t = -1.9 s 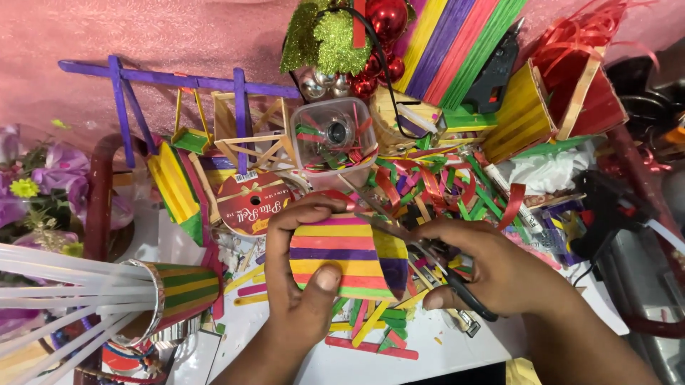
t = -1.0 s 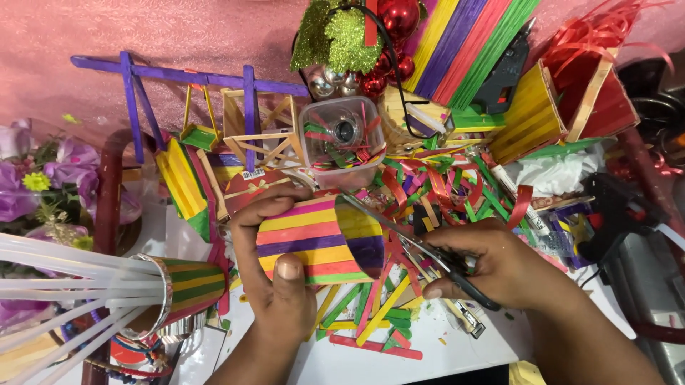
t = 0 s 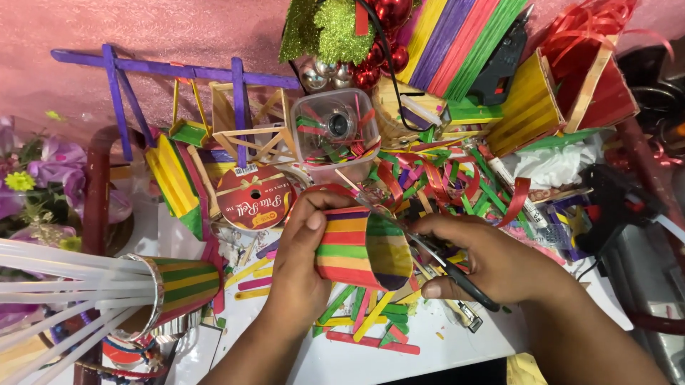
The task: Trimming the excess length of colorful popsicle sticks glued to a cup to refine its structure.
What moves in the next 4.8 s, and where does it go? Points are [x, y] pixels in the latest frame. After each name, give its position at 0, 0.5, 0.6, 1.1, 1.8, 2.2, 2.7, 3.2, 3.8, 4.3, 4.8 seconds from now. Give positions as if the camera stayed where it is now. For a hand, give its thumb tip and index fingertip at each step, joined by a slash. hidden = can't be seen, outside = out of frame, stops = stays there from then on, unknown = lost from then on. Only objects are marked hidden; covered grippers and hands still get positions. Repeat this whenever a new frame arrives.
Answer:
multicolored popsicle stick cup: [363, 248] [336, 225] [334, 224] [323, 238] [321, 239] [347, 240] [345, 240] [342, 241] [349, 236] [357, 243] [373, 247]
black-handled scissors: [433, 255] [461, 222] [449, 219] [452, 222] [432, 250] [421, 245] [436, 228] [428, 230] [432, 239] [438, 229] [442, 247]
left hand: [322, 215]/[346, 207] [286, 197]/[348, 185] [290, 201]/[345, 194] [282, 200]/[363, 216] [277, 205]/[361, 225] [289, 189]/[360, 191] [295, 237]/[374, 200] [296, 214]/[375, 213] [306, 225]/[369, 173] [324, 266]/[355, 196] [388, 298]/[361, 206]
right hand: [425, 290]/[402, 240] [449, 260]/[437, 217] [447, 258]/[442, 215] [453, 260]/[451, 219] [434, 299]/[423, 231] [420, 285]/[410, 227] [432, 277]/[427, 210] [429, 284]/[423, 216] [430, 292]/[423, 224] [436, 280]/[430, 209] [434, 292]/[413, 235]

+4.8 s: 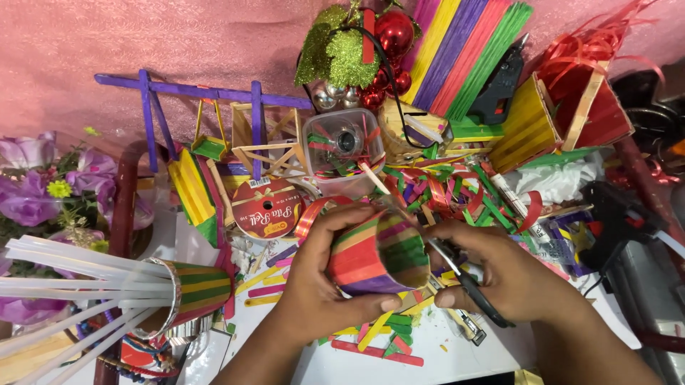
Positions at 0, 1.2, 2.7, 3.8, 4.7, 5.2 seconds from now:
multicolored popsicle stick cup: [378, 252] [402, 246] [368, 262] [341, 248] [372, 270] [363, 264]
black-handled scissors: [444, 257] [477, 211] [434, 245] [436, 241] [433, 251] [438, 234]
left hand: [391, 301]/[367, 215] [407, 280]/[388, 225] [330, 220]/[362, 220] [294, 207]/[333, 208] [337, 218]/[370, 229] [323, 215]/[370, 220]
right hand: [436, 298]/[416, 245] [452, 261]/[439, 213] [429, 288]/[419, 233] [441, 271]/[440, 241] [430, 281]/[424, 241] [436, 277]/[430, 231]

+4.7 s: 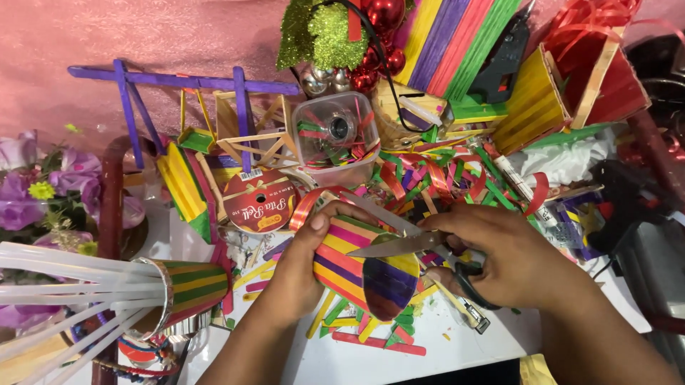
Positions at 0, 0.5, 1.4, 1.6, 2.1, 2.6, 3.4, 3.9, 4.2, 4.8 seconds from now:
multicolored popsicle stick cup: [366, 265] [357, 259] [350, 236] [351, 234] [354, 233] [348, 242] [366, 245] [388, 248] [387, 241] [343, 237]
black-handled scissors: [430, 242] [437, 223] [449, 222] [410, 205] stops
pale yellow utility knife: [462, 305] [462, 305] [462, 305] [462, 305] [469, 249] [424, 195] [416, 222] [412, 200] [412, 193] [400, 217]
left hand: [327, 213]/[364, 221] [312, 210]/[363, 213] [300, 200]/[366, 205] [299, 200]/[371, 213] [303, 217]/[342, 194] [292, 212]/[347, 195] [315, 209]/[354, 202] [334, 257]/[373, 209] [387, 293]/[355, 213] [288, 230]/[328, 197]
right hand: [428, 273]/[421, 232] [434, 269]/[428, 221] [479, 236]/[473, 206] [467, 243]/[470, 238] [486, 260]/[476, 261] [437, 219]/[442, 203] [439, 240]/[435, 236] [428, 243]/[419, 225] [436, 245]/[418, 217] [437, 234]/[401, 209]

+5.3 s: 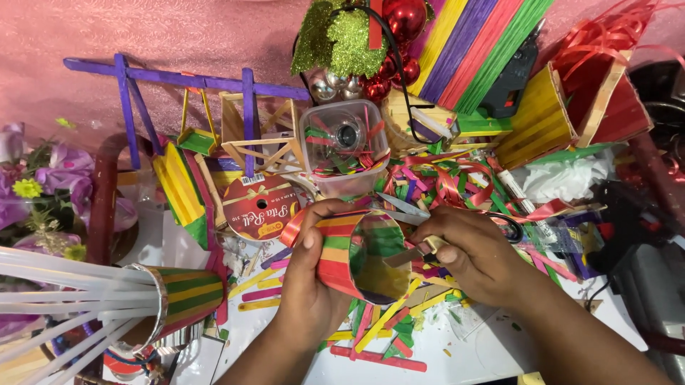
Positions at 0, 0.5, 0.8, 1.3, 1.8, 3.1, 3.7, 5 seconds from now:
multicolored popsicle stick cup: [363, 256] [375, 272] [367, 267] [367, 262] [366, 260] [372, 267] [360, 263] [373, 286]
pale yellow utility knife: [426, 248] [427, 261] [430, 254] [429, 248] [427, 246] [426, 255] [429, 255] [432, 273]
left hand: [312, 230]/[348, 212] [336, 238]/[365, 226] [328, 231]/[366, 223] [329, 225]/[365, 218] [331, 222]/[384, 224] [337, 231]/[370, 226] [329, 248]/[348, 218] [336, 252]/[367, 234]
right hand: [446, 248]/[414, 242] [444, 267]/[427, 250] [448, 259]/[435, 240] [447, 254]/[442, 240] [445, 251]/[440, 236] [444, 262]/[440, 250] [447, 260]/[431, 252] [452, 274]/[442, 264]

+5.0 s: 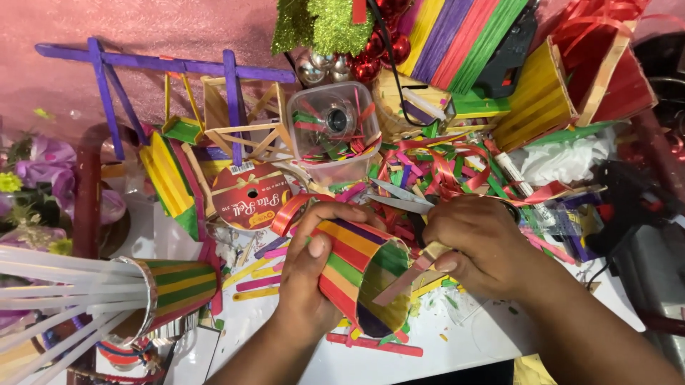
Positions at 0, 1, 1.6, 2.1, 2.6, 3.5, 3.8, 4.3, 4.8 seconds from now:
multicolored popsicle stick cup: [363, 274] [370, 267] [368, 271] [359, 270] [367, 274] [359, 264] [378, 256] [377, 232] [350, 223]
pale yellow utility knife: [424, 260] [421, 247] [425, 249] [431, 234] [425, 255] [440, 251] [460, 231] [478, 220] [408, 239]
left hand: [323, 241]/[357, 221] [327, 229]/[362, 218] [325, 223]/[361, 217] [317, 222]/[359, 216] [326, 227]/[369, 222] [322, 211]/[368, 214] [341, 216]/[367, 214] [331, 209]/[374, 192] [315, 204]/[392, 222]
right hand: [445, 260]/[435, 250] [440, 254]/[433, 235] [443, 254]/[438, 237] [451, 239]/[444, 222] [442, 261]/[435, 240] [463, 256]/[443, 243] [422, 244]/[419, 235] [439, 234]/[433, 246] [433, 247]/[415, 246]

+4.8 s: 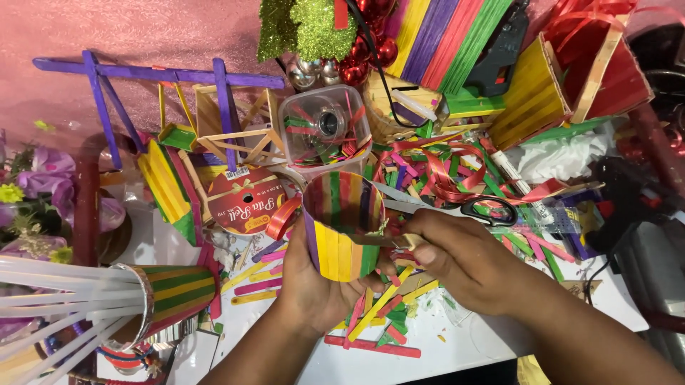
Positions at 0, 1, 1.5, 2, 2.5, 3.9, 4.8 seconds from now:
multicolored popsicle stick cup: [344, 226] [337, 227] [338, 224] [334, 226] [332, 225] [372, 237] [378, 231]
pale yellow utility knife: [398, 242] [396, 241] [392, 233] [394, 232] [394, 232] [463, 245] [456, 239]
left hand: [308, 208]/[385, 224] [304, 217]/[388, 228] [307, 215]/[382, 224] [302, 214]/[376, 222] [302, 211]/[370, 222] [336, 210]/[402, 225] [389, 255]/[363, 201]
right hand: [422, 250]/[406, 248] [416, 258]/[413, 263] [409, 250]/[411, 257] [412, 249]/[421, 254] [414, 249]/[427, 259] [422, 243]/[416, 229] [418, 251]/[424, 217]

